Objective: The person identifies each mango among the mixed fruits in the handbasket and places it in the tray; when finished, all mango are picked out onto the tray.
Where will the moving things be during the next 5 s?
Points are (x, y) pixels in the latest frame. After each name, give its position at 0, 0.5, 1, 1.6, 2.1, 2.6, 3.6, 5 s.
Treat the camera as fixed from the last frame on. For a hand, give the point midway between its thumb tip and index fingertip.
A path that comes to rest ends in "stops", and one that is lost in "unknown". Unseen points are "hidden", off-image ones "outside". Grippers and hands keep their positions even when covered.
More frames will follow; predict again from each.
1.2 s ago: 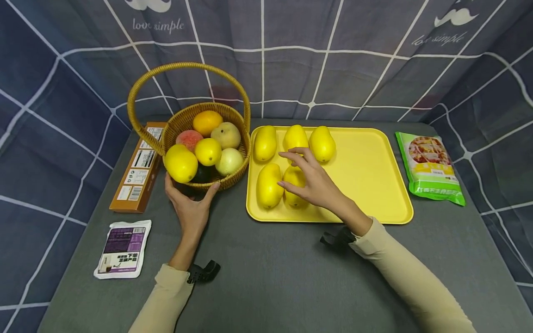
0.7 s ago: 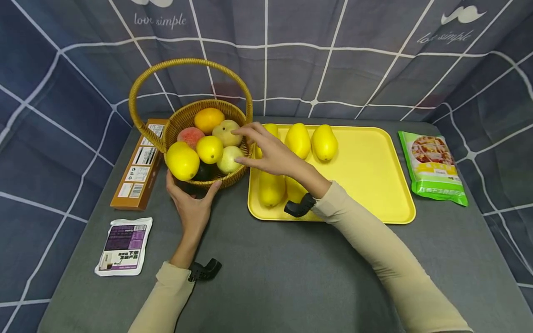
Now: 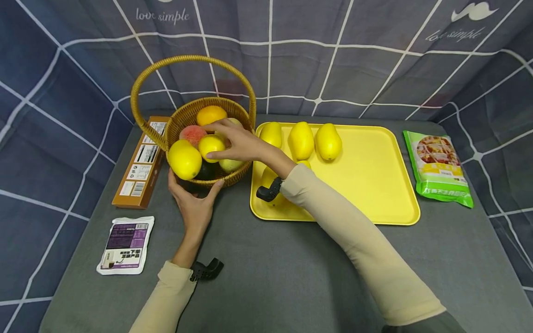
yellow mango: (212, 148) (213, 148) (217, 145) (241, 141) (258, 139) (294, 125) (355, 130) (363, 143)
right hand: (201, 142) (201, 149) (208, 148) (235, 147) (253, 145) (290, 132) (355, 131) (363, 143)

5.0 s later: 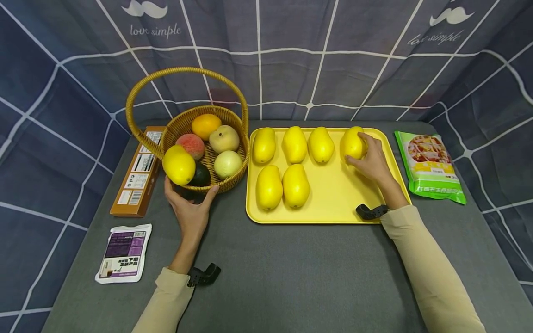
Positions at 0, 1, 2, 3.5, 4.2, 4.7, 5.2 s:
yellow mango: (179, 165) (179, 165) (179, 165) (177, 164) (183, 161) (199, 152) (226, 143)
right hand: (354, 144) (311, 139) (238, 158) (168, 167) (174, 167) (192, 159) (222, 150)

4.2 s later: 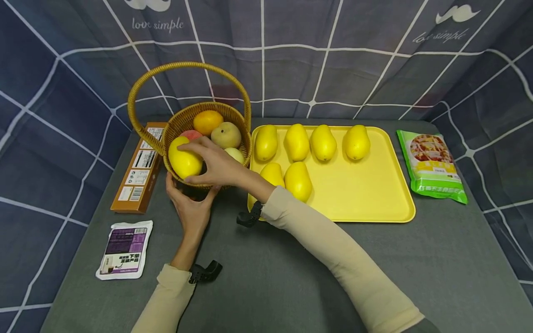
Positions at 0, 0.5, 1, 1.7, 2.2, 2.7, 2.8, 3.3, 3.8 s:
yellow mango: (185, 158) (202, 149) (229, 140) (264, 144) (292, 154) (321, 166) (325, 170) (334, 181) (335, 181)
right hand: (176, 164) (195, 156) (225, 147) (261, 154) (291, 163) (322, 174) (325, 178) (335, 189) (336, 190)

